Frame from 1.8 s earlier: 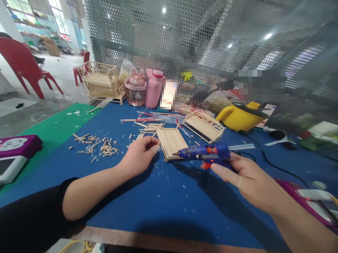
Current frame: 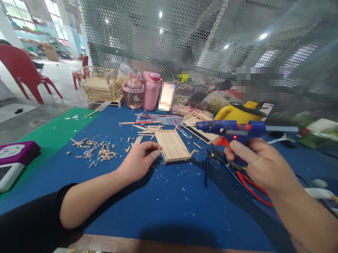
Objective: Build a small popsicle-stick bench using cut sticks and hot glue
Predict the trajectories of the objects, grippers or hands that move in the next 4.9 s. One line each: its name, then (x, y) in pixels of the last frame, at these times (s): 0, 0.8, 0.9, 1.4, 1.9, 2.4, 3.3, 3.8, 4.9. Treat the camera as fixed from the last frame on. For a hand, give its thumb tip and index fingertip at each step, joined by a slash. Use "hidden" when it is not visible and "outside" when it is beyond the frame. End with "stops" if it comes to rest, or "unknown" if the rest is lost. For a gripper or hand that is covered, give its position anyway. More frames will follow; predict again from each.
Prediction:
blue hot glue gun: (237, 132) (203, 126) (201, 125) (209, 128) stops
short cut wooden stick: (161, 148) (163, 150) (163, 150) (171, 156) hidden hidden hidden hidden (171, 158)
left hand: (161, 151)/(162, 151) (164, 151)/(163, 153) (163, 151)/(162, 152) (168, 160)/(168, 158) (168, 167)/(168, 152) (168, 163)/(163, 162) (168, 163)/(163, 163) (166, 164)/(163, 163) (171, 153)/(174, 153)
right hand: (225, 141)/(225, 151) (207, 130)/(207, 121) (205, 130)/(205, 121) (199, 147)/(189, 139) (179, 159)/(176, 158) (174, 155)/(171, 155) (173, 156)/(170, 157) (200, 147)/(198, 138) (199, 150)/(196, 142)

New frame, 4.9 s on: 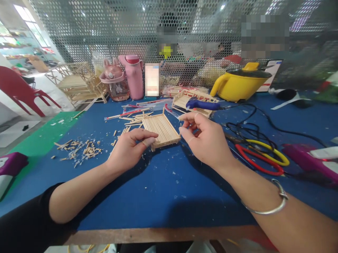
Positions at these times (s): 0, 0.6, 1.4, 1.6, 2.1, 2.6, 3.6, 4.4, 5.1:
left hand: (154, 138)/(158, 137) (154, 138)/(158, 138) (155, 139)/(159, 136) (151, 133)/(152, 122) (154, 145)/(150, 140) (155, 149)/(150, 147) (140, 138)/(145, 135) (146, 150)/(143, 135) (142, 155)/(149, 137)
right hand: (184, 129)/(179, 120) (183, 130)/(177, 121) (180, 132)/(175, 123) (185, 127)/(181, 115) (193, 126)/(184, 117) (168, 144)/(156, 134) (182, 129)/(183, 112) (149, 161)/(142, 162) (153, 159)/(150, 167)

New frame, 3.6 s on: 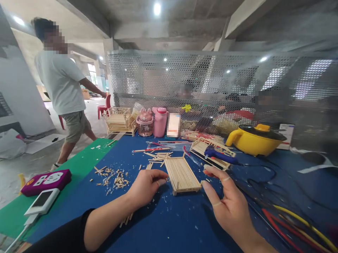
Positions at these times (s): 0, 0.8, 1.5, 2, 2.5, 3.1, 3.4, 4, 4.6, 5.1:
left hand: (165, 180)/(169, 178) (173, 195)/(173, 181) (170, 200)/(180, 186) (176, 194)/(176, 182) (172, 194)/(182, 191) (175, 197)/(172, 180) (173, 200)/(172, 179) (172, 205)/(177, 183) (179, 193)/(175, 183) (173, 198)/(174, 186)
right hand: (205, 182)/(205, 168) (181, 209)/(178, 209) (181, 207)/(179, 215) (185, 211)/(184, 214) (179, 212)/(176, 214) (184, 213)/(182, 215) (183, 209)/(179, 213) (183, 208)/(178, 214) (195, 200)/(191, 192) (205, 191)/(203, 182)

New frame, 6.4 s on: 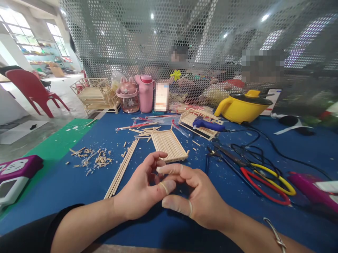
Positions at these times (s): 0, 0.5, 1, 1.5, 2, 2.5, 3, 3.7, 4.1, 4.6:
left hand: (178, 183)/(168, 158) (180, 200)/(173, 163) (160, 162)/(161, 155) (162, 160)/(160, 156) (165, 167)/(160, 154) (164, 163)/(163, 160) (163, 162)/(163, 162) (164, 161)/(165, 161) (165, 161)/(166, 159) (163, 167)/(161, 159)
right hand: (160, 204)/(158, 176) (165, 199)/(161, 197) (175, 172)/(167, 167) (169, 174)/(172, 178) (180, 150)/(169, 145) (170, 156)/(159, 153) (169, 156)/(159, 157) (182, 151)/(175, 138) (195, 143)/(196, 128) (177, 163)/(168, 156)

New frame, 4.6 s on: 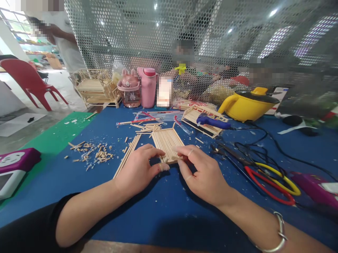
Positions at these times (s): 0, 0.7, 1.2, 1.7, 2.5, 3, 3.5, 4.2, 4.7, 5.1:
flat wooden stick bench with corner posts: (169, 144) (170, 144) (172, 147) (174, 143) (173, 155) (177, 155) (177, 155) (177, 155) (177, 155) (173, 152)
short cut wooden stick: (166, 159) (165, 159) (193, 157) stops
left hand: (167, 164)/(165, 156) (160, 161)/(162, 156) (147, 128)/(147, 124) (156, 134)/(153, 127) (140, 157)/(144, 141) (178, 141)/(182, 143) (179, 141)/(184, 144) (160, 118)/(158, 120) (162, 139)/(166, 132) (181, 166)/(181, 162)
right hand: (182, 160)/(174, 153) (177, 164)/(178, 168) (180, 174)/(180, 177) (189, 159)/(185, 163) (201, 165)/(188, 162) (207, 138)/(200, 135) (217, 139)/(209, 133) (208, 145)/(200, 139) (207, 159)/(198, 152) (199, 161)/(191, 152)

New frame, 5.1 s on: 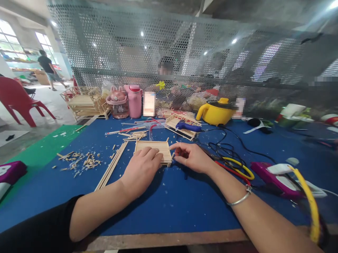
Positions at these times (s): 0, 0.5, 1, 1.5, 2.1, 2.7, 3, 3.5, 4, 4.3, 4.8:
long thin wooden stick: hidden hidden hidden hidden hidden hidden hidden hidden hidden (108, 170) (99, 163)
left hand: (160, 163)/(161, 160) (157, 163)/(160, 161) (157, 163)/(161, 161) (159, 163)/(160, 161) (158, 162)/(161, 161) (158, 162)/(160, 163) (158, 162)/(160, 162) (157, 162)/(158, 164) (150, 154)/(153, 146) (124, 141)/(117, 146) (117, 145)/(113, 150)
right hand: (175, 158)/(169, 152) (173, 160)/(170, 154) (172, 159)/(169, 154) (173, 160)/(169, 154) (173, 159)/(169, 154) (173, 160)/(169, 153) (174, 159)/(169, 153) (173, 159)/(169, 153) (186, 147)/(181, 139) (176, 152)/(172, 150) (176, 152)/(173, 151)

